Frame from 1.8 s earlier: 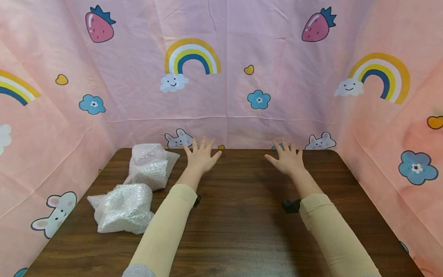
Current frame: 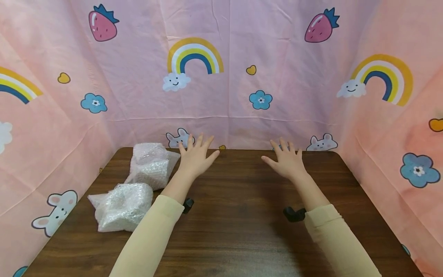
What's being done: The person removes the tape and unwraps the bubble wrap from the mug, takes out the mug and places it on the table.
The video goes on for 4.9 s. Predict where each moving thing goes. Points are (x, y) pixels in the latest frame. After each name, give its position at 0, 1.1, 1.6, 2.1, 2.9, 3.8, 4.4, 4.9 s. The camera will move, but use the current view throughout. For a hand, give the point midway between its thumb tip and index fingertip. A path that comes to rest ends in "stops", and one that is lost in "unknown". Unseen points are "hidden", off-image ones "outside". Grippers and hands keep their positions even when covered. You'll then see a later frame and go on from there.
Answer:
left hand: (210, 143) (192, 148) (171, 156) (141, 162) (111, 173) (96, 181) (89, 184) (85, 187)
right hand: (260, 148) (240, 155) (226, 162) (209, 171) (188, 184) (160, 202) (156, 206) (155, 206)

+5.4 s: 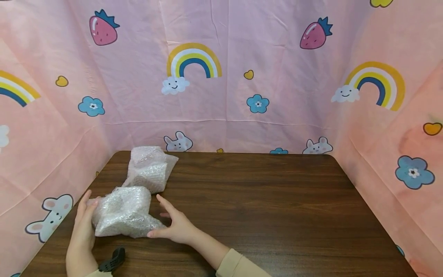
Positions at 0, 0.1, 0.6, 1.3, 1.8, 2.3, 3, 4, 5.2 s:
clear bubble wrap sheet: (127, 212) (127, 212) (130, 213) (134, 215) (138, 213) (141, 209) (151, 204) (171, 199) (203, 189)
left hand: (86, 194) (87, 195) (95, 197) (103, 204) (109, 203) (114, 200) (124, 197) (144, 192) (179, 185)
right hand: (146, 213) (145, 214) (142, 217) (146, 214) (150, 214) (153, 209) (162, 205) (180, 199) (213, 188)

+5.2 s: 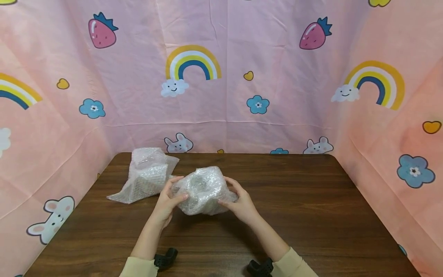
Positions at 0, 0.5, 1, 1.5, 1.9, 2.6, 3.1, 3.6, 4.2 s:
clear bubble wrap sheet: (204, 191) (216, 189) (227, 185) (237, 181) (242, 180) (241, 183) stops
left hand: (180, 186) (192, 184) (203, 179) (213, 175) (218, 174) (218, 176) (217, 177) stops
right hand: (213, 189) (226, 187) (237, 183) (246, 179) (250, 178) (249, 181) stops

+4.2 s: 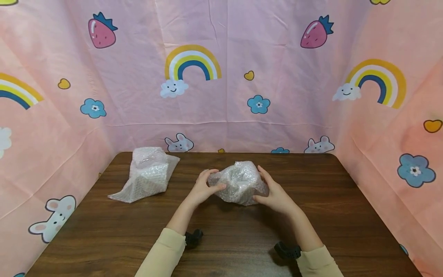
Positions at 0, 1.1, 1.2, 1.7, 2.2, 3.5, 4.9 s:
left hand: (215, 177) (218, 168) (219, 169) (220, 174) stops
right hand: (248, 181) (228, 179) (227, 179) (225, 181) (225, 183) (236, 174) (257, 175)

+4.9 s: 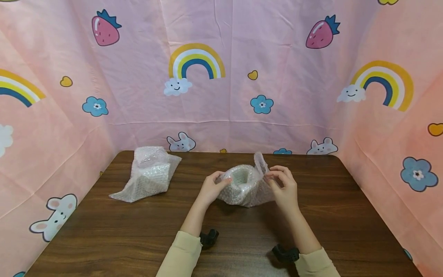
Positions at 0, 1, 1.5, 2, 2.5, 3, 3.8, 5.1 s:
left hand: (224, 177) (224, 173) (225, 173) (226, 175) (226, 175) (226, 173) (223, 166) (218, 156)
right hand: (261, 176) (258, 176) (250, 179) (247, 183) stops

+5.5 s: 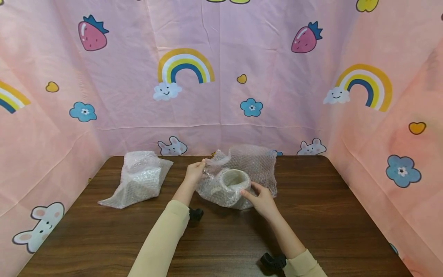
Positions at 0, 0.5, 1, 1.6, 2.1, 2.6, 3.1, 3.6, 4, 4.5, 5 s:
left hand: (199, 161) (197, 166) (194, 167) (195, 162) (209, 168) (214, 174) (215, 178) (215, 178) (214, 179) (212, 180) (208, 179)
right hand: (237, 186) (237, 185) (237, 185) (238, 182) (238, 180) (241, 177) (240, 178) (241, 179) (241, 179) (244, 180) (247, 181)

